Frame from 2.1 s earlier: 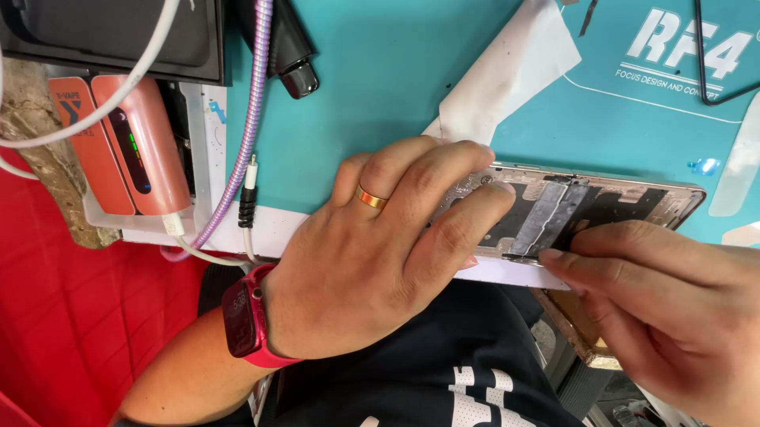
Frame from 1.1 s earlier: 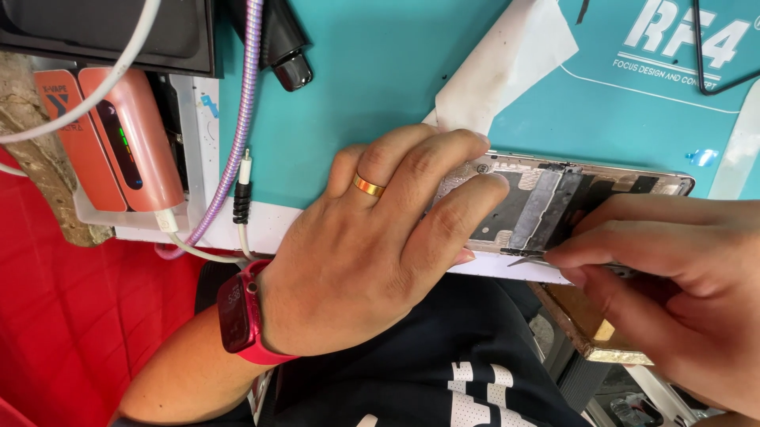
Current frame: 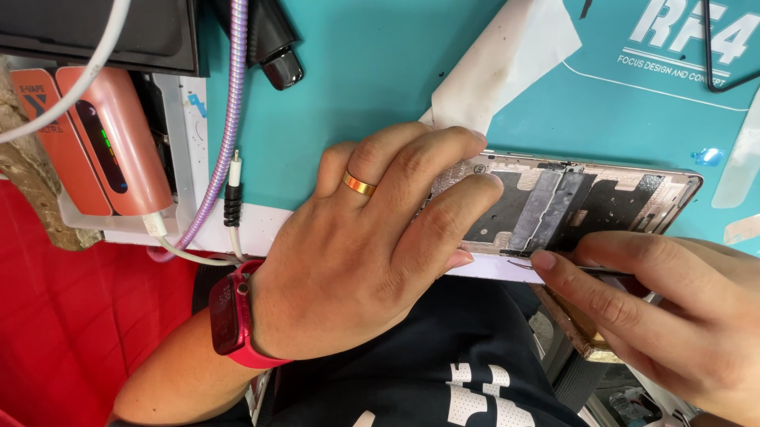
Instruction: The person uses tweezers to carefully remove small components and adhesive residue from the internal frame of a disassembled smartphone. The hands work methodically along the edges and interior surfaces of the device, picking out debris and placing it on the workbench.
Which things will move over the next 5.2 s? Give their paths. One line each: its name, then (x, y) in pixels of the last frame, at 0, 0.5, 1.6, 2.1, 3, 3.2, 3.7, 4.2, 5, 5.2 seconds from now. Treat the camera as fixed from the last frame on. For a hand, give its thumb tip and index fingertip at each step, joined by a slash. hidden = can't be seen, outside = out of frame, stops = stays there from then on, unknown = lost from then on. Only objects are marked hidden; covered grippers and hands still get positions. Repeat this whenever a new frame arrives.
curved metal tweezers: (576, 268) (555, 280) (591, 264) (585, 265) (580, 266) (579, 268) (590, 267) (674, 236) (705, 228) (674, 247)
left hand: (455, 191)/(484, 184) (455, 195)/(480, 175) (460, 198)/(477, 181) (458, 198)/(479, 183) (464, 195)/(478, 197) (467, 197)/(477, 194) (467, 197)/(478, 189) (530, 254)/(530, 270) (548, 244)/(551, 270) (537, 300)/(538, 317)
right hand: (580, 291)/(547, 257) (544, 258)/(565, 288) (610, 280)/(576, 249) (603, 285)/(566, 253) (595, 295)/(565, 256) (583, 278)/(560, 256) (607, 289)/(574, 256) (679, 248)/(685, 227) (705, 242)/(705, 204) (673, 259)/(677, 235)

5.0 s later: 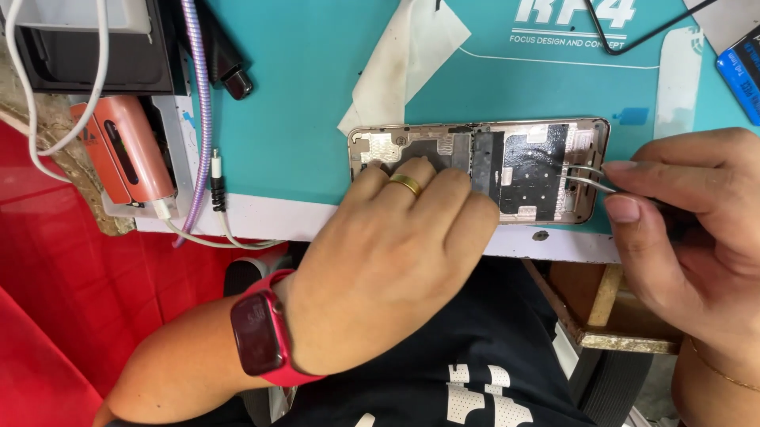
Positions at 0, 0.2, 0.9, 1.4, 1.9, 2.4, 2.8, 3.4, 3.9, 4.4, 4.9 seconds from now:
rose-gold smartphone frame: (479, 173) (479, 173) (477, 173) (475, 175) (474, 176) (477, 175) (477, 175) (472, 172) (468, 169) (458, 166) (457, 165)
curved metal tweezers: (623, 187) (593, 208) (508, 235) (501, 241) (507, 237) (511, 237) (510, 238) (507, 231) (515, 230) (492, 207) (488, 203)
left hand: (451, 206)/(454, 228) (423, 247)/(424, 261) (386, 203)/(377, 153) (391, 194)/(364, 146) (389, 188)/(365, 159) (386, 186)/(366, 161) (392, 188)/(364, 162) (393, 190)/(362, 163) (391, 188)/(361, 167) (340, 159)/(359, 165) (346, 156)/(360, 164)
right hand: (623, 200)/(623, 165) (594, 219)/(592, 195) (502, 243)/(487, 225) (487, 257)/(482, 238) (499, 259)/(490, 226) (496, 253)/(492, 224) (497, 256)/(489, 226) (498, 239)/(495, 216) (494, 249)/(499, 222) (519, 208)/(481, 201) (524, 194)/(478, 198)

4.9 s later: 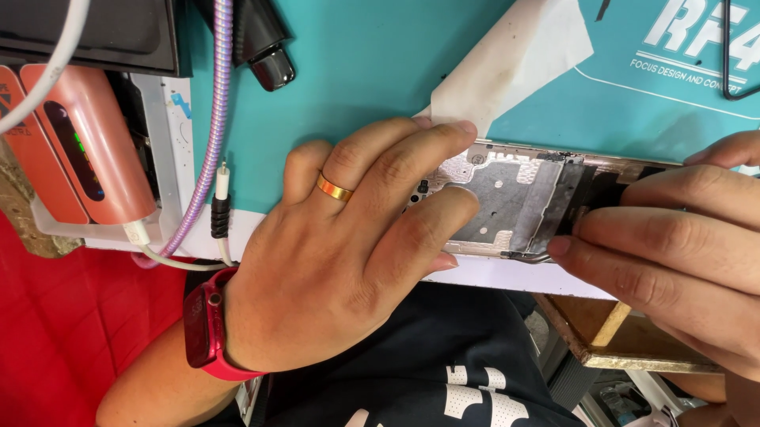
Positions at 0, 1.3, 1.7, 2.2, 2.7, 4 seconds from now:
curved metal tweezers: (572, 251) (615, 262) (688, 250) (689, 223) (699, 230) (605, 278)
left hand: (425, 189)/(452, 206) (489, 261)/(493, 272) (530, 272)/(537, 283) (497, 247)/(514, 283) (528, 310)/(528, 315) (526, 251)/(528, 170)
right hand: (621, 248)/(560, 243) (642, 263)/(596, 243) (715, 245)/(690, 233) (713, 231)/(694, 213) (677, 227)/(706, 267) (598, 286)/(590, 270)

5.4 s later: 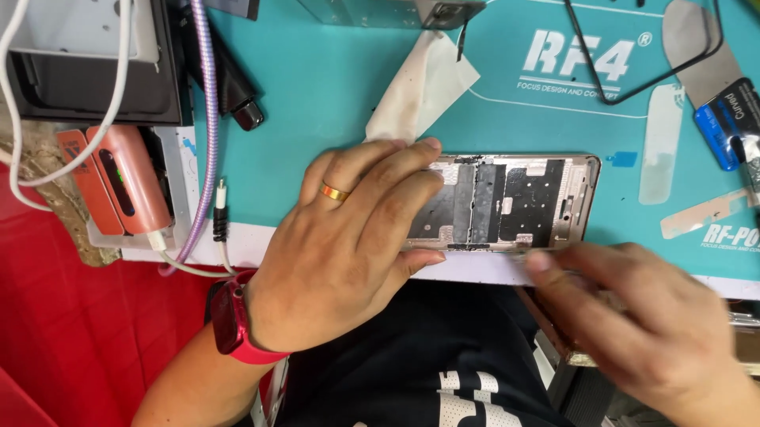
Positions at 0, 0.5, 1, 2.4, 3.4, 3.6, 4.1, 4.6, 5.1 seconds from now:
curved metal tweezers: (558, 268) (563, 262) (590, 269) (569, 274) (584, 269) (581, 269) (684, 278) (707, 277) (712, 280)
left hand: (450, 245)/(434, 183) (454, 251)/(435, 179) (455, 251)/(437, 182) (455, 254)/(435, 186) (454, 250)/(436, 189) (455, 254)/(434, 192) (457, 251)/(456, 200) (527, 271)/(534, 285) (515, 328)/(522, 253)
right hand: (567, 271)/(538, 255) (561, 281)/(553, 259) (600, 272)/(569, 256) (567, 292)/(556, 263) (603, 280)/(562, 258) (590, 279)/(560, 259) (670, 274)/(674, 265) (684, 268)/(697, 266) (710, 290)/(712, 282)

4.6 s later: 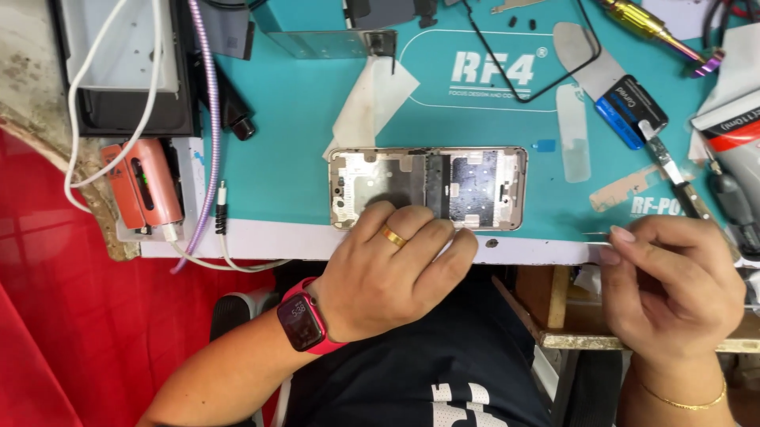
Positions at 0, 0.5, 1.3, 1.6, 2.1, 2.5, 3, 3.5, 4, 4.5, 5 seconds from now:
rose-gold smartphone frame: (427, 189) (427, 189) (421, 204) (422, 205) (421, 205) (422, 203) (423, 207) (421, 208) (425, 202) stops
curved metal tweezers: (629, 242) (629, 242) (551, 228) (548, 235) (550, 232) (544, 217) (550, 248) (541, 218) (545, 215) (538, 201) (546, 216)
left hand: (453, 228)/(460, 240) (446, 273)/(447, 214) (473, 250)/(448, 157) (476, 240)/(446, 159) (471, 238)/(449, 154) stops
right hand: (612, 238)/(618, 233) (631, 251)/(628, 243) (567, 256)/(542, 223) (557, 256)/(535, 224) (565, 254)/(536, 224) (556, 251)/(530, 218) (552, 259)/(537, 232) (558, 243)/(531, 229) (558, 242)/(532, 218) (549, 232)/(529, 208) (560, 239)/(534, 213)

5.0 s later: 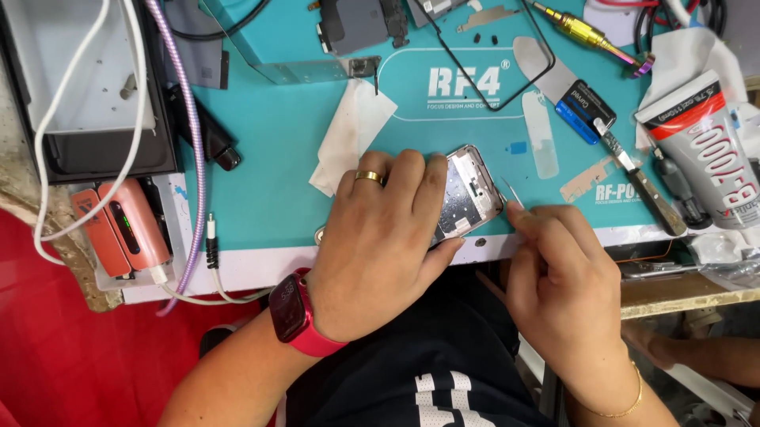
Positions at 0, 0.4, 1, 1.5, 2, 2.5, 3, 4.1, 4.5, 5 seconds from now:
curved metal tweezers: (524, 213) (523, 210) (519, 207) (510, 191) (507, 181) (513, 198) (519, 211) (526, 222) (530, 243) (564, 214)
left hand: (461, 242)/(437, 165) (462, 242)/(437, 165) (463, 242)/(437, 162) (462, 241)/(437, 165) (462, 241)/(434, 165) (463, 241)/(434, 168) (462, 241)/(434, 169) (462, 241)/(435, 170) (460, 245)/(437, 174) (444, 271)/(464, 183)
right hand: (538, 232)/(513, 212) (536, 229)/(509, 202) (533, 226)/(507, 194) (523, 207)/(500, 194) (516, 200)/(499, 188) (528, 220)/(503, 199) (533, 230)/(509, 211) (536, 250)/(516, 227) (540, 267)/(517, 248) (543, 213)/(566, 189)

